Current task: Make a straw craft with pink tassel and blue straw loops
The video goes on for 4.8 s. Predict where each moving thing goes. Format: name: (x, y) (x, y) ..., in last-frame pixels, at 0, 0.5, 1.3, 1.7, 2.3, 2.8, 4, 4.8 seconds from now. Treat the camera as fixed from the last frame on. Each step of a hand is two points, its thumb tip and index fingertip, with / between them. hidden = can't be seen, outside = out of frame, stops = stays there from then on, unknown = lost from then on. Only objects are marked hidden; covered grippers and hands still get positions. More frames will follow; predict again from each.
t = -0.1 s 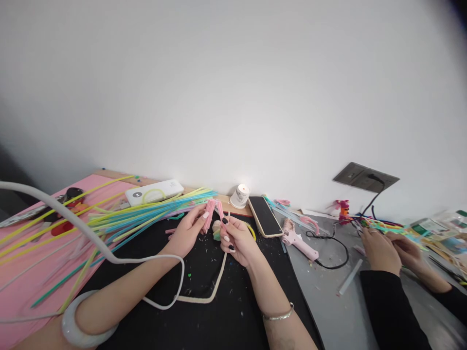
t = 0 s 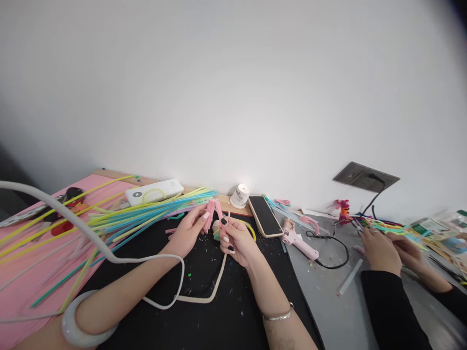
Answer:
pink pipe-cleaner bundle (tassel): (209, 216) (211, 216) (213, 216) (212, 216) (211, 215) (212, 216) (217, 225) (214, 223)
left hand: (211, 212)/(213, 204) (211, 214)/(214, 204) (213, 215)/(215, 207) (212, 215)/(214, 207) (212, 213)/(211, 206) (212, 216)/(213, 208) (217, 224)/(221, 212) (219, 224)/(216, 213)
right hand: (222, 221)/(222, 227) (221, 222)/(223, 228) (219, 222)/(223, 225) (218, 221)/(223, 225) (221, 222)/(224, 228) (218, 228)/(217, 235) (223, 224)/(217, 227) (225, 223)/(221, 230)

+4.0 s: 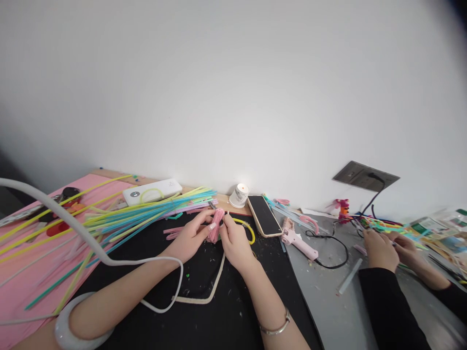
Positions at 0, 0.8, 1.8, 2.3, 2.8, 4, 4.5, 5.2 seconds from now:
pink pipe-cleaner bundle (tassel): (216, 225) (213, 223) (218, 221) (217, 219) (217, 220) (208, 218) stops
pink hot glue gun: (297, 240) (297, 240) (297, 240) (297, 240) (297, 240) (297, 240) (301, 230) (304, 221)
left hand: (215, 224)/(220, 212) (217, 224)/(215, 213) (211, 215)/(211, 212) (213, 219)/(211, 214) (213, 217)/(211, 215) (208, 211)/(211, 206) (208, 210)/(208, 201) (210, 212)/(211, 205)
right hand: (222, 224)/(215, 227) (224, 223)/(220, 229) (222, 226)/(221, 219) (228, 215)/(227, 214) (225, 217)/(227, 214) (253, 210)/(249, 213) unknown

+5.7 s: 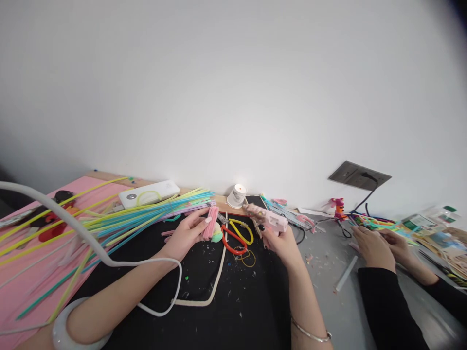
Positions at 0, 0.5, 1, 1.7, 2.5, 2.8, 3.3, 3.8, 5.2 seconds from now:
pink hot glue gun: (269, 218) (244, 224) (245, 224) (242, 228) (238, 232) (237, 232) (244, 226) stops
right hand: (260, 227)/(258, 228) (239, 232)/(233, 223) (239, 231)/(233, 223) (237, 238)/(231, 235) (234, 244)/(226, 238) (234, 245)/(225, 237) (239, 237)/(238, 243) (243, 230)/(238, 221) (241, 234)/(235, 227)

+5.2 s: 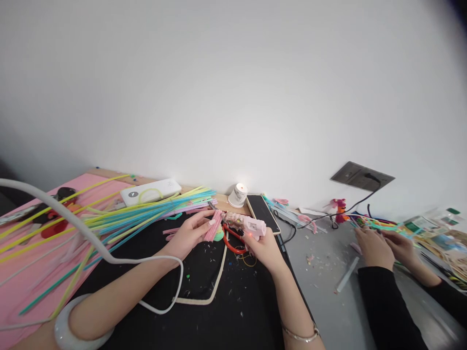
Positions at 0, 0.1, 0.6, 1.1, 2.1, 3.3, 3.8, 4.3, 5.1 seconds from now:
pink hot glue gun: (248, 225) (246, 227) (249, 225) (242, 230) stops
right hand: (242, 234)/(236, 226) (241, 237)/(233, 230) (242, 234)/(237, 230) (237, 240)/(229, 230) (236, 246)/(227, 236) (237, 242)/(229, 234) (236, 244)/(227, 233) (237, 240)/(229, 231) (235, 243)/(229, 236)

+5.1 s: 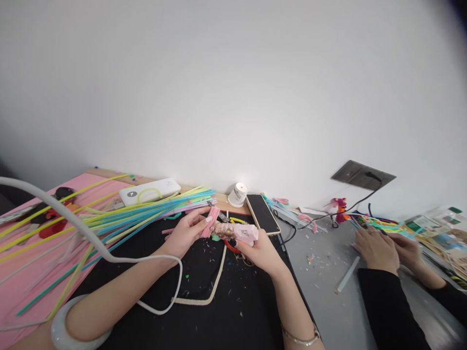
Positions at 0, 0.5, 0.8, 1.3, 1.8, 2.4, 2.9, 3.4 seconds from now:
pink hot glue gun: (240, 231) (241, 230) (241, 230) (241, 230) (239, 232) (243, 228) (247, 224) (248, 224)
right hand: (235, 243)/(228, 236) (235, 241)/(228, 231) (235, 242)/(227, 231) (236, 241)/(227, 230) (235, 244)/(225, 234) (239, 239)/(230, 229) (241, 234)/(236, 229) (243, 233)/(237, 231)

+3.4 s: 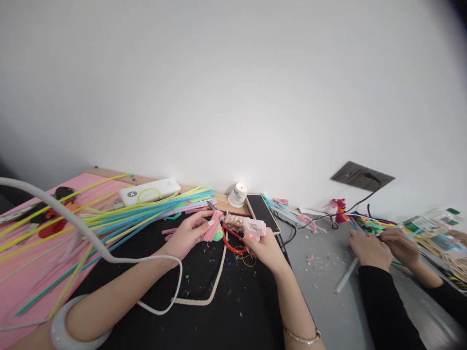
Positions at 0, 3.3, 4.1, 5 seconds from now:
pink pipe-cleaner bundle (tassel): (213, 226) (194, 208) (191, 205) (201, 215)
pink hot glue gun: (248, 225) (291, 234) (297, 242) (297, 242)
short pink pipe-cleaner piece: hidden (191, 232) (189, 237) (212, 211)
left hand: (215, 221)/(216, 213) (196, 204)/(192, 197) (191, 202)/(185, 191) (207, 211)/(203, 200)
right hand: (243, 234)/(237, 231) (296, 222)/(297, 217) (202, 236)/(197, 238) (221, 224)/(214, 221)

